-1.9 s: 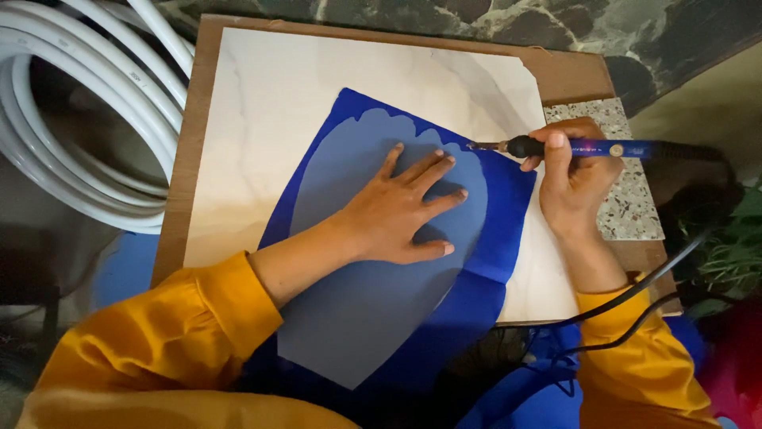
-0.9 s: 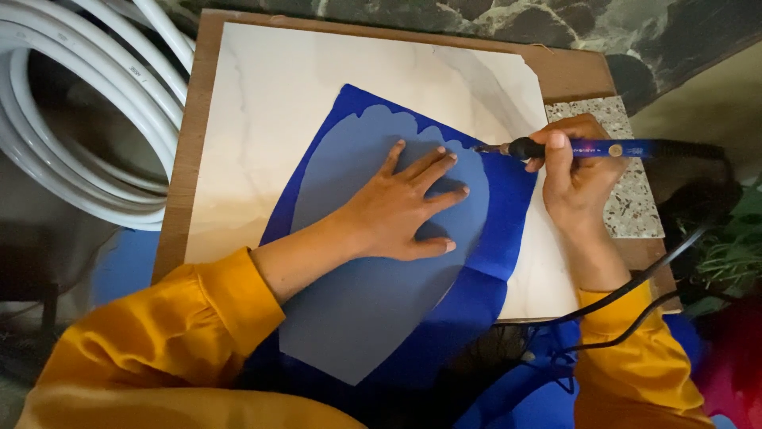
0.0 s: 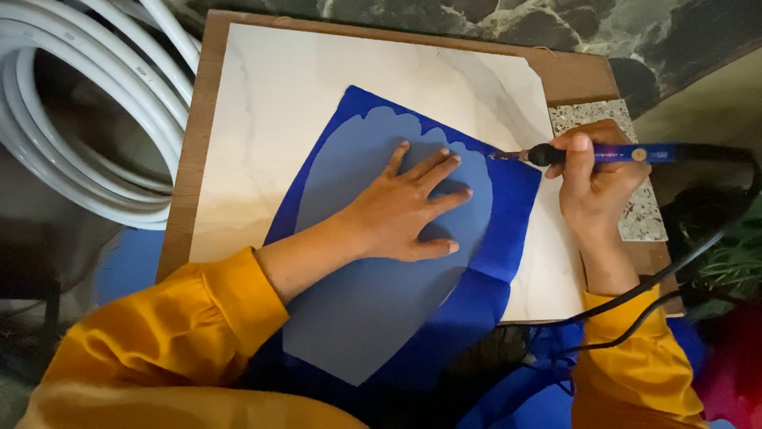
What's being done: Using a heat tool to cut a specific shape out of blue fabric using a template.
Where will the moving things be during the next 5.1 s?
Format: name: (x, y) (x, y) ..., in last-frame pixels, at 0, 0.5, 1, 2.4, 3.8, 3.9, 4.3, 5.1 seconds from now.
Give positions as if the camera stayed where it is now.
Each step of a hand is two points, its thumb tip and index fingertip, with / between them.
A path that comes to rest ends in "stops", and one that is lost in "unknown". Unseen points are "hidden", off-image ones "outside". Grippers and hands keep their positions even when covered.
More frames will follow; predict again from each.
blue corded soldering iron: (606, 154) (593, 155) (584, 155) (553, 134) (526, 124) stops
left hand: (453, 246)/(467, 194) (454, 246)/(466, 194) (455, 246)/(468, 193) (454, 245)/(469, 194) (458, 252)/(459, 183) stops
right hand: (577, 129)/(562, 145) (561, 131)/(550, 143) (552, 132)/(545, 143) (523, 109)/(518, 135) (493, 106)/(494, 128) (495, 109)/(496, 130) (496, 108)/(492, 132) (494, 107)/(488, 130)

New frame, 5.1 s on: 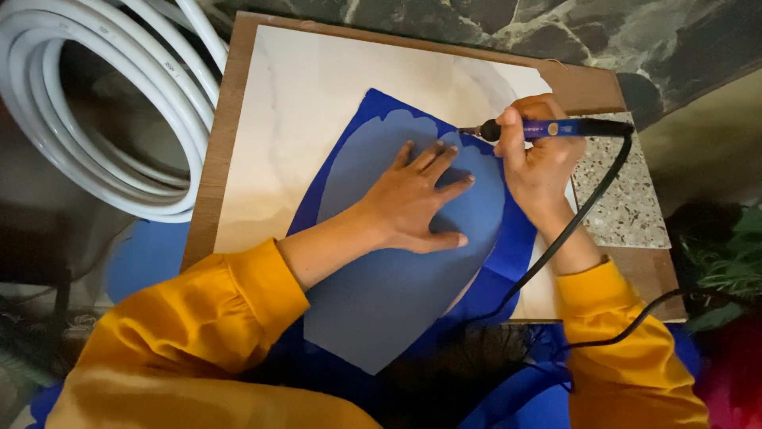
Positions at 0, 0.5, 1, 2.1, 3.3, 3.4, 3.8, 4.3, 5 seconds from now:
blue corded soldering iron: (535, 129) (531, 135) (531, 136) (535, 133) (554, 111) (545, 113) (538, 114) (528, 117) (518, 121)
left hand: (461, 241)/(467, 179) (459, 234)/(456, 171) (457, 232)/(450, 166) (454, 222)/(445, 166) stops
right hand: (507, 107)/(500, 130) (507, 110)/(501, 130) (504, 111)/(497, 133) (509, 111)/(498, 132) (535, 89)/(514, 116) (524, 92)/(509, 119) (519, 91)/(506, 117) (504, 95)/(492, 121) (492, 96)/(486, 121)

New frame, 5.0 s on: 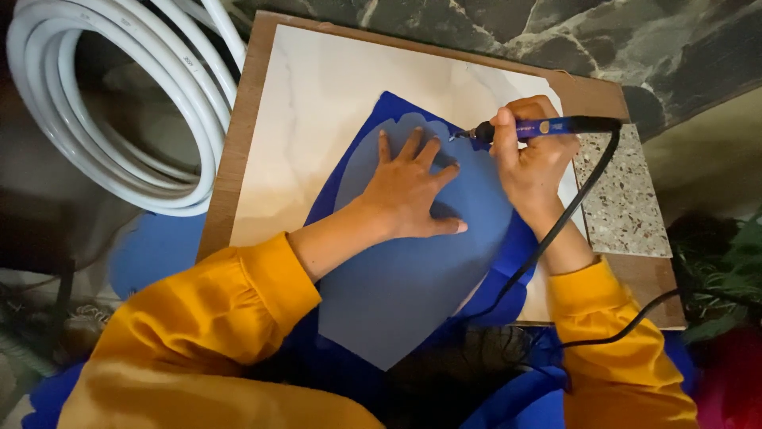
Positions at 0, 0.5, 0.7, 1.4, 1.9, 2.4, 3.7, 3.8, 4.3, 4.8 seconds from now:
blue corded soldering iron: (527, 129) (527, 130) (525, 130) (517, 115) (514, 114) (522, 114) (516, 112) stops
right hand: (503, 104)/(496, 128) (504, 106)/(495, 131) (501, 106)/(495, 128) (488, 96)/(489, 118) (489, 93)/(486, 115) (498, 90)/(493, 115) (488, 88)/(482, 112) (486, 87)/(481, 113) (491, 87)/(483, 113) (485, 90)/(480, 113)

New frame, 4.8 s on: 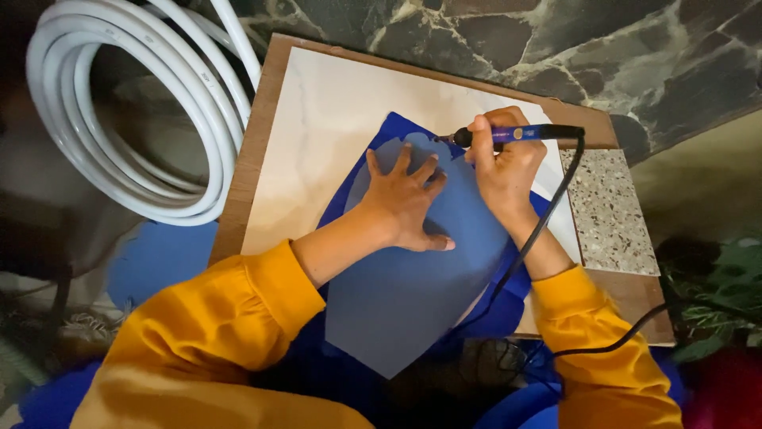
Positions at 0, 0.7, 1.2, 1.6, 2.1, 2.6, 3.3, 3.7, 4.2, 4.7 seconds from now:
blue corded soldering iron: (502, 135) (481, 123) (478, 122) (476, 128) (478, 127) (481, 127) (476, 129) (472, 130) (468, 133) (465, 131)
right hand: (478, 113)/(473, 133) (461, 104)/(462, 123) (454, 102)/(454, 125) (454, 107)/(453, 128) (451, 104)/(450, 127) (454, 106)/(448, 131) (448, 107)/(445, 132) (442, 108)/(442, 132) (439, 111)/(437, 133) (433, 111)/(433, 133)

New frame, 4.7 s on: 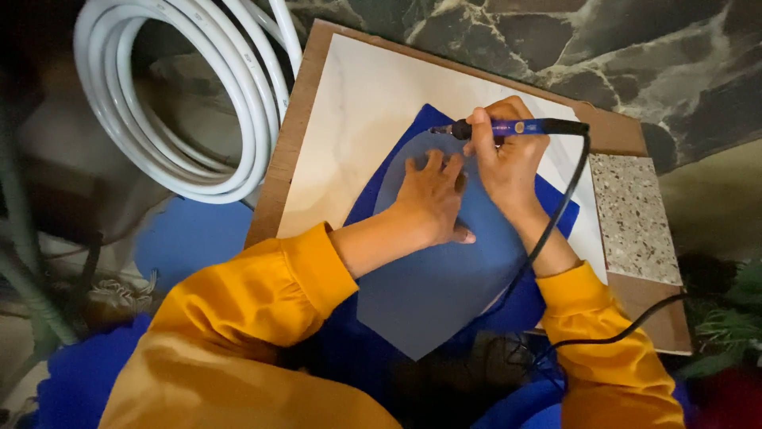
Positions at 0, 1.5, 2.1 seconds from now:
blue corded soldering iron: (504, 127) (473, 132) (495, 118)
right hand: (476, 105)/(471, 127) (442, 116)/(453, 127) (464, 105)/(478, 112)

